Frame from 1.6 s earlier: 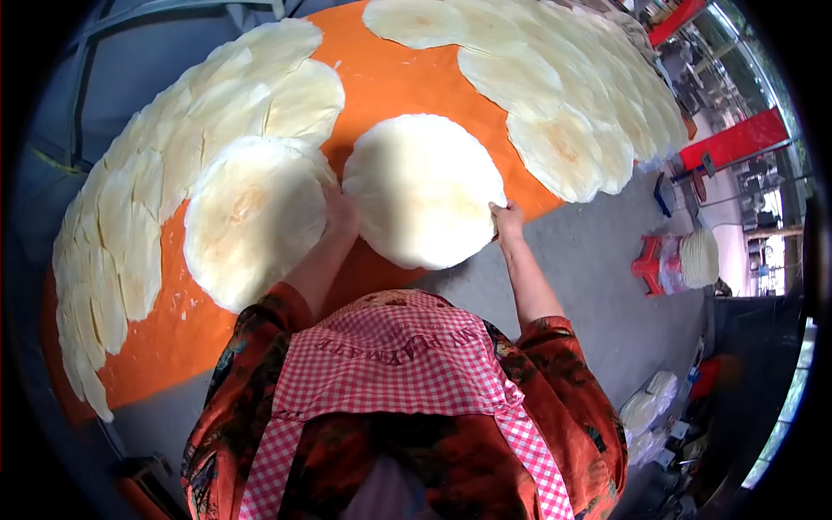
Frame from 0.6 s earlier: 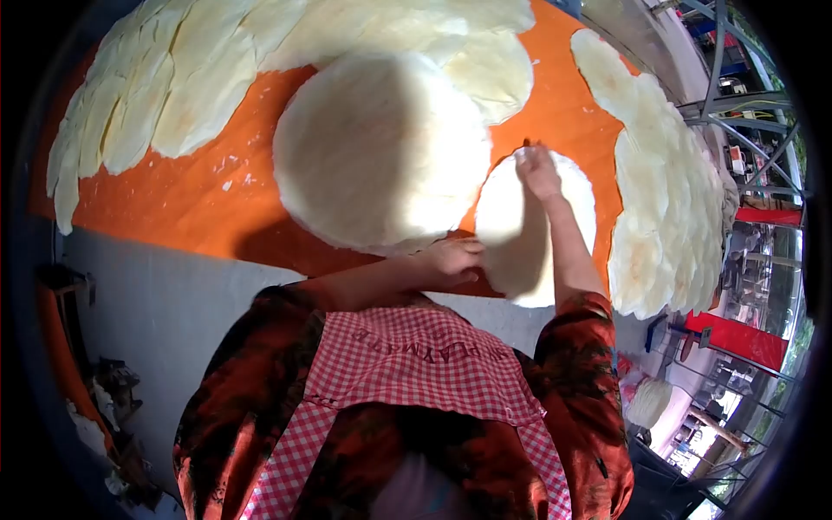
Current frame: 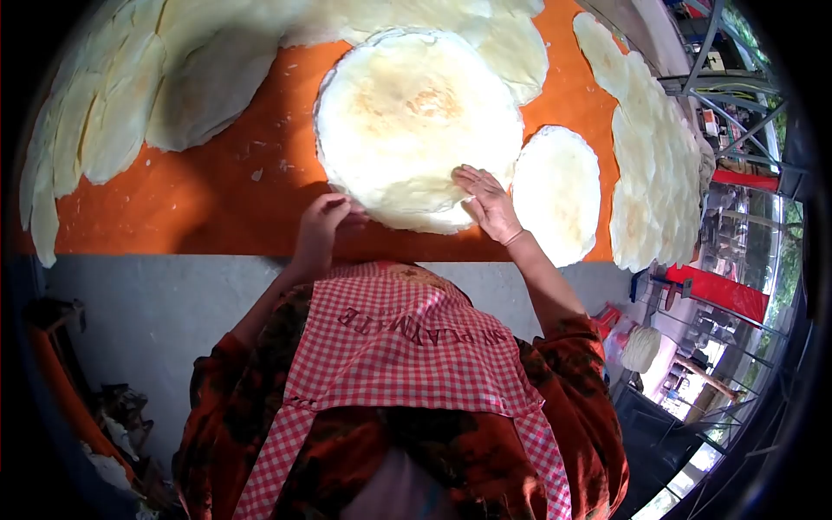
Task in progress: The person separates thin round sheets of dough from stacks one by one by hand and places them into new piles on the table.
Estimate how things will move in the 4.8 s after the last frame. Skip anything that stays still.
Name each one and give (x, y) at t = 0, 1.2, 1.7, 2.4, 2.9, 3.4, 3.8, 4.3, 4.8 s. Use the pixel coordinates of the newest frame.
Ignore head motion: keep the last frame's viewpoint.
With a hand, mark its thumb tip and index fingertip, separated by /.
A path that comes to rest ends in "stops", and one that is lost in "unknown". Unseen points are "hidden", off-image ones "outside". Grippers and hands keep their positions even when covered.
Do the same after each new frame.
bunch of thin dough sheets: (419, 127) (420, 126) (417, 120) (420, 118) (417, 124) (430, 55) (419, 116) (418, 116) (421, 123)
left hand: (345, 203)/(352, 200) (423, 223)/(405, 184) (399, 199)/(392, 187) (390, 197)/(388, 189) (400, 192)/(397, 181) (351, 199)/(350, 192) (366, 211)/(351, 199) (377, 201)/(376, 194) (387, 204)/(375, 189)
right hand: (468, 200)/(458, 179) (450, 229)/(448, 192) (434, 204)/(431, 181) (447, 183)/(433, 168) (427, 226)/(428, 194) (526, 117)/(516, 102) (458, 198)/(448, 187) (458, 190)/(452, 175) (420, 221)/(426, 185)

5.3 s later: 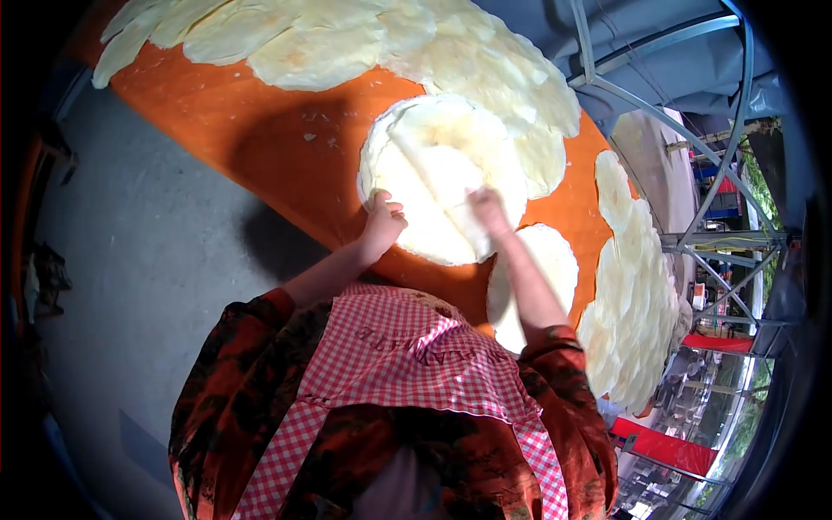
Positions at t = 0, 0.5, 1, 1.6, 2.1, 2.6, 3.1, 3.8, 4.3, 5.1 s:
bunch of thin dough sheets: (449, 159) (576, 98) (448, 167) (451, 175) (465, 135) (447, 165) (446, 163) (446, 165) (445, 153) (451, 156)
left hand: (405, 221)/(393, 197) (408, 218)/(395, 203) (389, 208)/(377, 203) (403, 197)/(405, 196) (376, 190)/(375, 183) (392, 202)/(391, 200) (406, 202)/(404, 198) (402, 210)/(401, 200) (402, 202)/(392, 198) (400, 201)/(402, 204)
right hand: (467, 191)/(471, 200) (640, 73)/(638, 81) (449, 214)/(446, 198) (415, 245)/(440, 210) (478, 198)/(472, 176) (426, 218)/(430, 198) (422, 217)/(426, 199) (414, 223)/(425, 196) (448, 191)/(448, 177) (448, 198)/(443, 179)

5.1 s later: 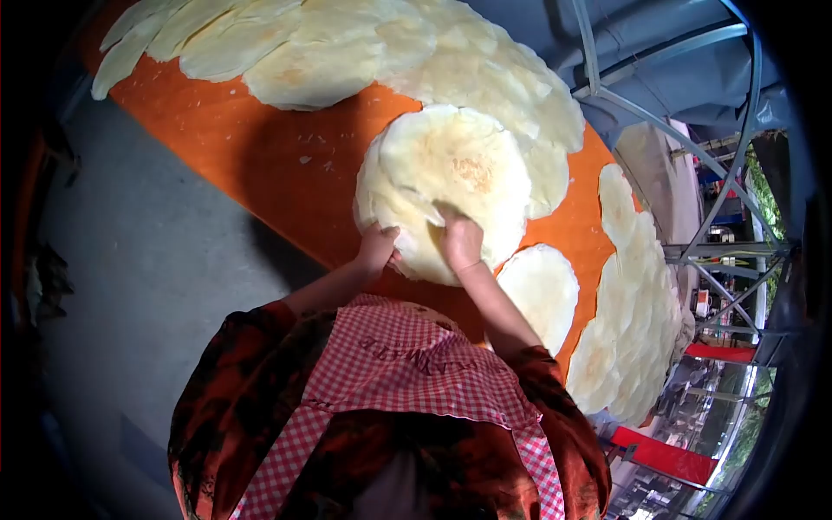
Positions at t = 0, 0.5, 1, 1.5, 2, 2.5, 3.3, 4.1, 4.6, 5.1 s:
bunch of thin dough sheets: (449, 182) (446, 167) (446, 186) (448, 187) (448, 169) (454, 162) (532, 78) (599, 133) (601, 118) (456, 185)
left hand: (397, 227)/(398, 230) (406, 234)/(407, 221) (386, 226)/(383, 223) (399, 226)/(400, 215) (409, 229)/(404, 217) (383, 203)/(371, 183) (416, 240)/(417, 228) (409, 140)/(413, 134) (397, 255)/(401, 252) (346, 226)/(347, 232)
right hand: (444, 226)/(440, 207) (463, 208)/(467, 197) (441, 234)/(437, 222) (445, 230)/(443, 214) (473, 197)/(475, 189) (477, 190)/(474, 185) (586, 92)/(582, 87) (646, 102)/(643, 98) (653, 93)/(649, 89) (480, 207)/(480, 201)

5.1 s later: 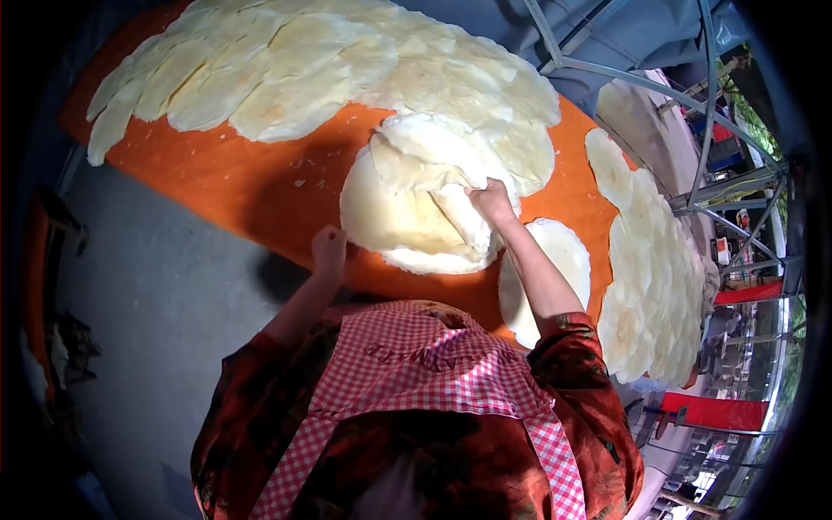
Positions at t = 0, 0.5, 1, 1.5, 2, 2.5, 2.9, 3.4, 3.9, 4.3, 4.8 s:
bunch of thin dough sheets: (439, 175) (439, 175) (435, 170) (431, 191) (434, 197) (427, 201) (422, 198) (422, 159) (435, 180) (434, 201) (428, 195)
left hand: (347, 233)/(348, 238) (410, 225)/(415, 206) (355, 162)/(381, 158) (379, 195)/(375, 174) (368, 197)/(368, 182) (351, 204)/(350, 189) (352, 206)/(350, 194) (349, 133)/(358, 136) (377, 195)/(379, 181) (372, 206)/(363, 201) (375, 210)/(370, 206)
right hand: (466, 190)/(465, 185) (463, 192)/(464, 188) (448, 213)/(441, 195) (424, 255)/(434, 230) (483, 262)/(457, 274) (502, 218)/(487, 218) (473, 215)/(489, 224) (456, 188)/(460, 174) (509, 190)/(499, 190) (494, 227)/(497, 227) (401, 169)/(416, 167)

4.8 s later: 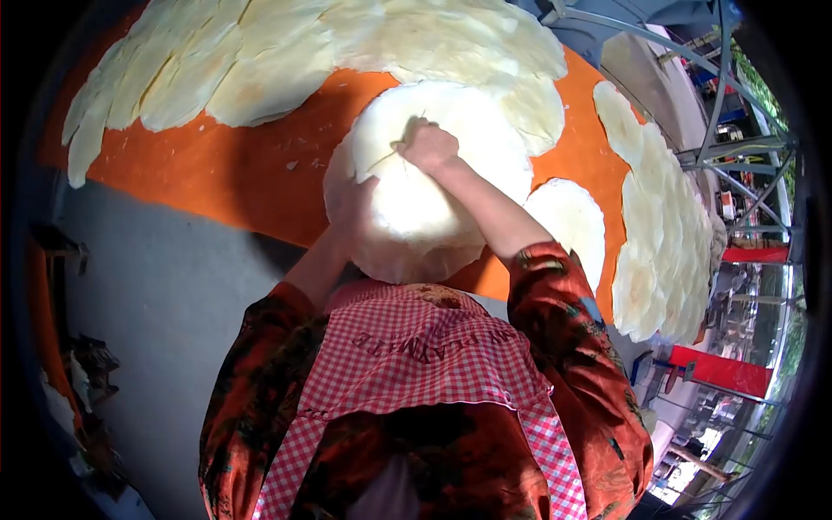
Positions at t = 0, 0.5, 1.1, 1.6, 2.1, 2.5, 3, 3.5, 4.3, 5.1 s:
bunch of thin dough sheets: (435, 165) (433, 166) (441, 179) (446, 174) (445, 171) (450, 175) (593, 225) (570, 253) (567, 246) (567, 246)
stack of round dough sheets: (410, 257) (410, 257) (410, 257) (410, 257) (410, 257) (410, 257) (410, 257) (410, 257) (454, 190) (499, 128)
left hand: (378, 186)/(372, 181) (378, 170)/(379, 172) (379, 170)/(372, 171) (397, 162)/(387, 148) (382, 197)/(373, 179) (371, 159)/(378, 160) (529, 191)/(530, 182) (528, 233)/(524, 222) (379, 264)/(381, 259) (421, 109)/(415, 117)
right hand: (403, 140)/(419, 135) (437, 193)/(432, 167) (480, 220)/(470, 208) (461, 276)/(457, 282) (497, 200)/(504, 202) (498, 216)/(507, 205) (641, 270)/(650, 254) (597, 293)/(601, 285) (477, 263)/(461, 245) (595, 135)/(583, 113)

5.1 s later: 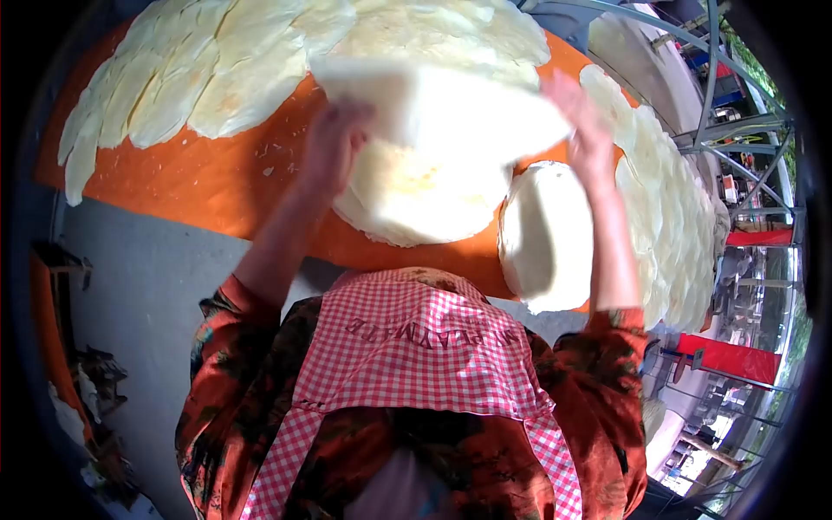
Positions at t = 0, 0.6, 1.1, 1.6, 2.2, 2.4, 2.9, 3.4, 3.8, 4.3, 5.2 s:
stack of round dough sheets: (439, 114) (407, 156) (387, 151) stops
thin browned dough sheet: hidden (422, 152) (417, 152) (420, 151) (519, 99) (573, 54) (422, 144) (444, 144) (463, 148) (439, 184) (416, 167)
left hand: (366, 106)/(361, 114) (356, 190)/(345, 184) (353, 183)/(363, 183) (367, 180)/(370, 175) (373, 184)/(374, 185) (373, 185)/(373, 186) (373, 184)/(376, 179) (383, 188)/(388, 175) (366, 172)/(375, 160) (371, 171)/(371, 161) (353, 200)/(352, 191)
right hand: (561, 113)/(544, 89) (416, 193)/(413, 191) (393, 212)/(391, 193) (387, 199)/(395, 181) (565, 67)/(574, 67) (599, 32)/(601, 33) (396, 185)/(401, 183) (400, 125)/(402, 116) (554, 140)/(554, 126) (487, 227)/(503, 217) (483, 208)/(481, 214)

